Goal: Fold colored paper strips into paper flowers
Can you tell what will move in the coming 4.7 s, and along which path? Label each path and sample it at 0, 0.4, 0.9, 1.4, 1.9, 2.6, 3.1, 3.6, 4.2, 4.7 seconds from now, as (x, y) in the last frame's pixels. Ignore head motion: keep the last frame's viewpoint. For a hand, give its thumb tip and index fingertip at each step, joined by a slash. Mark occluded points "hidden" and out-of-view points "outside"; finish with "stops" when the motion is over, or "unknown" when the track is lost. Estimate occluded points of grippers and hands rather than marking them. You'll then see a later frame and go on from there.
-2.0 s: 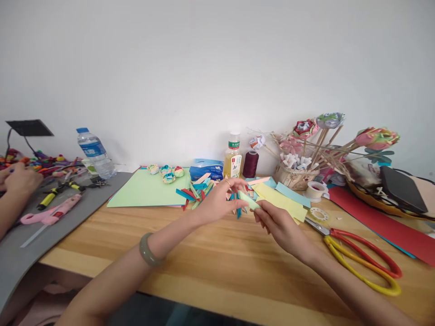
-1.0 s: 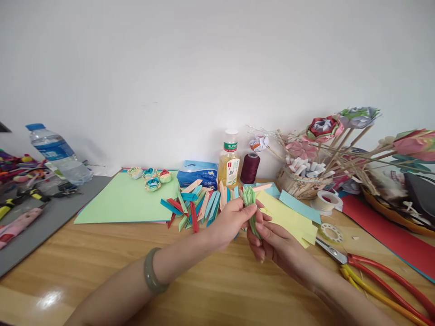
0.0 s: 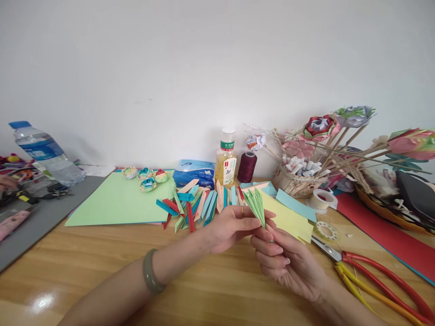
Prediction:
bundle of folded green paper strips: (259, 214) (258, 223) (253, 215) (267, 231) (272, 225) (269, 223) (262, 231) (269, 238) (274, 242) (264, 253)
left hand: (263, 222)/(272, 217) (264, 227)/(268, 231) (259, 217)/(260, 220) (271, 233)/(282, 236) (266, 229)/(262, 227) (282, 246)/(282, 218) (280, 222)/(278, 249) (287, 239)/(272, 258) (282, 251)/(269, 267) (277, 231)/(284, 258)
right hand: (269, 226)/(272, 241) (267, 233)/(267, 251) (260, 235)/(258, 211) (263, 238)/(261, 217) (279, 223)/(279, 226) (268, 235)/(273, 257) (268, 234)/(257, 258) (275, 236)/(254, 211) (272, 242)/(265, 237) (282, 223)/(285, 235)

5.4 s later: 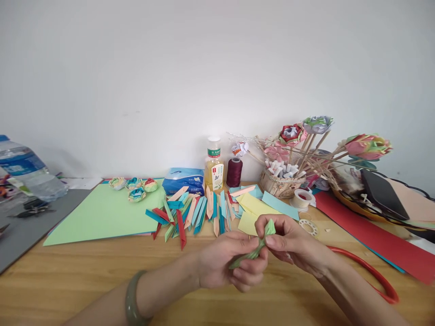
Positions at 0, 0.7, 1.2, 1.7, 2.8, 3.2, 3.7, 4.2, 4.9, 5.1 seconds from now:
bundle of folded green paper strips: (257, 247) (258, 236) (253, 245) (254, 250) (250, 253) (248, 247) (237, 223) (237, 223) (237, 218) (238, 224)
red and yellow handled scissors: (345, 257) (345, 257) (345, 257) hidden (376, 262) stops
thin pale tying string: hidden hidden (362, 316) (362, 316) (342, 296) (316, 224) (244, 226) (240, 226) (241, 221) (244, 225)
left hand: (263, 241)/(262, 260) (266, 237)/(260, 253) (263, 241)/(256, 254) (263, 248)/(258, 263) (261, 250)/(255, 264) (257, 242)/(253, 259) (243, 221)/(242, 233) (239, 225)/(243, 233) (238, 217)/(241, 225) (244, 227)/(247, 225)
right hand: (264, 239)/(261, 238) (264, 230)/(259, 229) (316, 228)/(316, 229) unknown

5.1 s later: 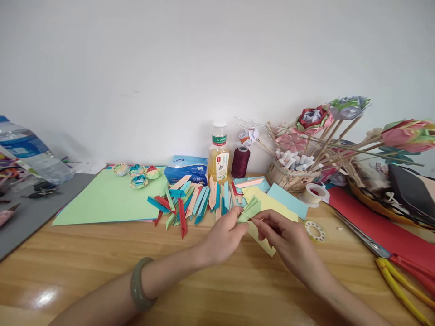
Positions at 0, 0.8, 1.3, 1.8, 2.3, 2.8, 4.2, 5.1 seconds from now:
bundle of folded green paper strips: (242, 217) (259, 228) (258, 231) (248, 217) (247, 222) (244, 210) (255, 223) (250, 225)
thin pale tying string: (249, 221) (254, 229) (254, 228) (248, 223) (252, 222) (247, 221) (256, 234) (250, 232)
left hand: (249, 222)/(252, 220) (260, 232)/(266, 251) (261, 228)/(266, 247) (255, 218)/(251, 230) (247, 211)/(247, 232) (247, 209)/(244, 219) (255, 216)/(250, 233) (253, 215)/(247, 226)
right hand: (254, 219)/(254, 223) (262, 226)/(249, 220) (261, 220)/(257, 223) (262, 216)/(262, 201) (258, 226)/(261, 230) (255, 225)/(253, 229) (263, 239)/(259, 244) (267, 218)/(262, 204)

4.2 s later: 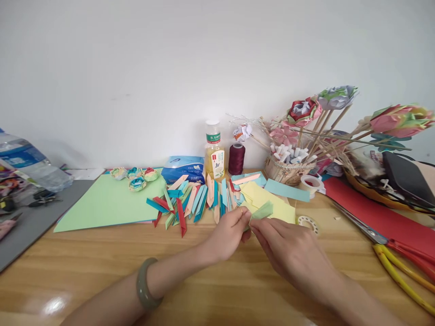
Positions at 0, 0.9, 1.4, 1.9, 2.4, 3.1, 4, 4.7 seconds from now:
bundle of folded green paper strips: (252, 217) (246, 220) (257, 230) (254, 224) (248, 213) (242, 206) (258, 226) (253, 209)
thin pale tying string: (251, 226) (247, 225) (279, 249) (256, 229) (251, 221) (248, 214) (254, 226) (251, 211)
left hand: (251, 210)/(248, 227) (249, 209)/(244, 221) (268, 239)/(265, 229) (257, 219)/(254, 229) (252, 213)/(247, 220) (244, 208)/(240, 215) (247, 227)/(250, 231) (245, 214)/(253, 207)
right hand: (260, 231)/(257, 238) (263, 211)/(258, 198) (260, 222)/(253, 224) (260, 227)/(251, 226) (266, 229)/(253, 230) (256, 217)/(256, 226) (267, 229)/(260, 226) (269, 209)/(262, 206)

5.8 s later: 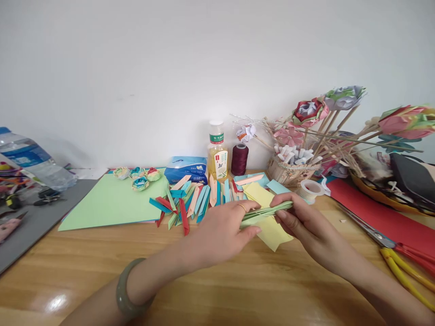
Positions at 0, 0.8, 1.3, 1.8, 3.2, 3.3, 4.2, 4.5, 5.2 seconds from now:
bundle of folded green paper strips: (262, 214) (247, 205) (262, 230) (255, 227) (251, 214) (252, 215) (260, 223) (258, 234) (258, 216)
thin pale tying string: hidden (228, 242) (257, 230) (256, 232) (251, 218) (251, 220) (256, 226) (249, 228) (256, 217)
left hand: (259, 228)/(261, 213) (250, 205)/(251, 220) (258, 231)/(254, 237) (254, 230)/(250, 241) (249, 219)/(249, 212) (252, 223)/(252, 215) (249, 254)/(245, 252) (245, 227)/(242, 230) (264, 225)/(251, 219)
right hand: (276, 210)/(273, 212) (265, 223)/(264, 233) (268, 227)/(273, 239) (265, 230)/(267, 243) (257, 220)/(256, 227) (255, 217)/(257, 229) (260, 221)/(256, 226) (257, 230)/(264, 239) (257, 215)/(268, 227)

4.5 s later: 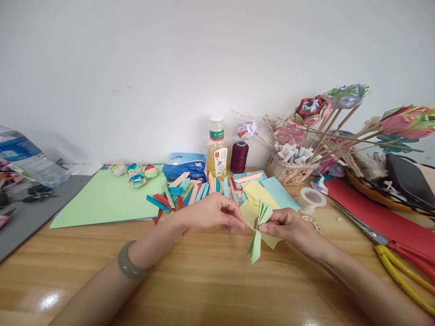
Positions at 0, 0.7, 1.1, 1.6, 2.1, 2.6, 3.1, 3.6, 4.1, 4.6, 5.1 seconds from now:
bundle of folded green paper strips: (258, 231) (258, 213) (256, 213) (261, 210) (262, 215) (259, 218) (254, 215) (249, 214) (250, 215) (245, 211) (264, 234)
thin pale tying string: (249, 225) (257, 214) (256, 214) (259, 208) (260, 215) (245, 208) (235, 207) (232, 205) (231, 208) (227, 203) (244, 214)
left hand: (245, 224)/(242, 227) (264, 223)/(252, 216) (263, 221)/(248, 214) (249, 200)/(248, 213) (264, 214)/(261, 218) (263, 213)/(250, 215) (253, 208)/(243, 211) (250, 203)/(240, 209) (251, 206)/(239, 211) (246, 201)/(236, 205) (260, 225)/(256, 224)
right hand: (258, 227)/(264, 236) (258, 212)/(268, 224) (260, 212)/(265, 227) (261, 209)/(267, 222) (262, 216)/(263, 223) (259, 216)/(267, 231) (257, 215)/(263, 225) (260, 219)/(252, 220) (259, 224)/(246, 214) (262, 225)/(248, 220) (258, 223)/(263, 236)

